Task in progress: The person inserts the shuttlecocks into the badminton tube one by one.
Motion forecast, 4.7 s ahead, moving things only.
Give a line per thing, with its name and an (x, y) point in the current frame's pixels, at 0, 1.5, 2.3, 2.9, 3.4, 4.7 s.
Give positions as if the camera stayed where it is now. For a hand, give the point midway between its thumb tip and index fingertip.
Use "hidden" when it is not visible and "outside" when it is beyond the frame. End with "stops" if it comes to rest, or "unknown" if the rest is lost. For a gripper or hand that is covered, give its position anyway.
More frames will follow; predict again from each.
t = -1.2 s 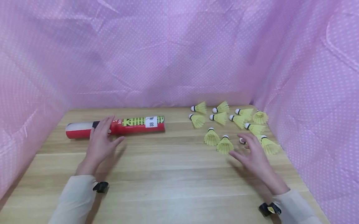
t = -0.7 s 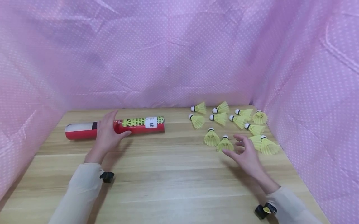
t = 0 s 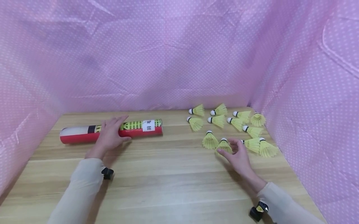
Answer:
red and yellow badminton tube: (112, 131) (111, 134) (115, 133) (124, 134) (130, 135) (133, 139)
yellow shuttlecock: (224, 146) (231, 146) (230, 138) (218, 132) (202, 135) (184, 139)
left hand: (126, 128) (126, 133) (123, 134) (130, 136) (135, 137) (138, 141)
right hand: (223, 145) (232, 145) (234, 138) (224, 133) (208, 131) (184, 135)

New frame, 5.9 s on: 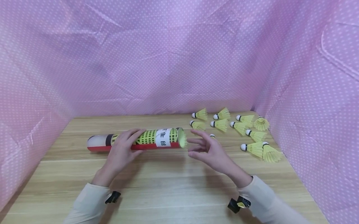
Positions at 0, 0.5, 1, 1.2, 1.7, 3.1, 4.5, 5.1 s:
yellow shuttlecock: (213, 136) (213, 136) (213, 136) (213, 136) (211, 141) (216, 140) (205, 134) (192, 138)
right hand: (188, 142) (188, 146) (204, 145) (209, 142) (210, 142) (216, 139) (214, 137) (200, 138)

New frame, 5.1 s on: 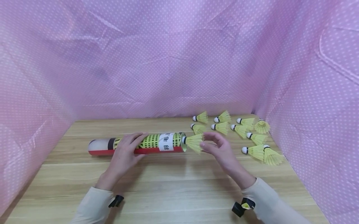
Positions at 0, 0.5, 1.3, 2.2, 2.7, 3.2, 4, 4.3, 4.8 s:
yellow shuttlecock: (194, 142) (188, 143) (187, 144) (186, 142) (184, 141) stops
right hand: (201, 141) (190, 141) (188, 141) (190, 149) (190, 149) (189, 148) (201, 137) (202, 131) (200, 128)

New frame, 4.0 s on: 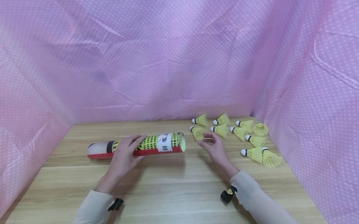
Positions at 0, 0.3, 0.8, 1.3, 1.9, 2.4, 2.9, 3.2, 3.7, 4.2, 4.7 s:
right hand: (200, 139) (201, 134) (199, 131) (198, 132) (198, 131) (199, 131) (203, 133) (206, 134) (204, 135) (206, 134) (203, 138)

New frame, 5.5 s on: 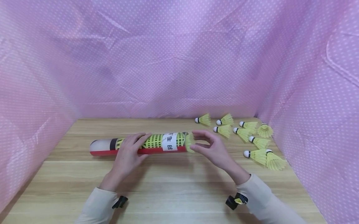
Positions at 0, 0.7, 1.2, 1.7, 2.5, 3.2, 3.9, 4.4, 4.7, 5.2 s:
yellow shuttlecock: (275, 161) (275, 161) (275, 161) (275, 161) (275, 161) (275, 161) (277, 160) (280, 159) (279, 158) (272, 149)
right hand: (191, 141) (190, 142) (189, 144) (189, 142) (215, 147) (265, 143) (278, 152) (278, 156) (278, 155) (277, 147)

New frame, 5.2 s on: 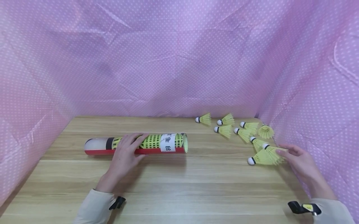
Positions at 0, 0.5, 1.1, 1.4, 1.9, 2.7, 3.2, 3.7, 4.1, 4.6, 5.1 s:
yellow shuttlecock: (273, 152) (265, 143) (237, 140) (221, 141) (196, 143) (191, 146) (190, 144) stops
yellow shuttlecock: (261, 159) (260, 158) (273, 181) stops
right hand: (278, 150) (271, 138) (242, 133) (224, 133) (197, 135) (190, 135) (192, 140) (190, 142) (189, 144) stops

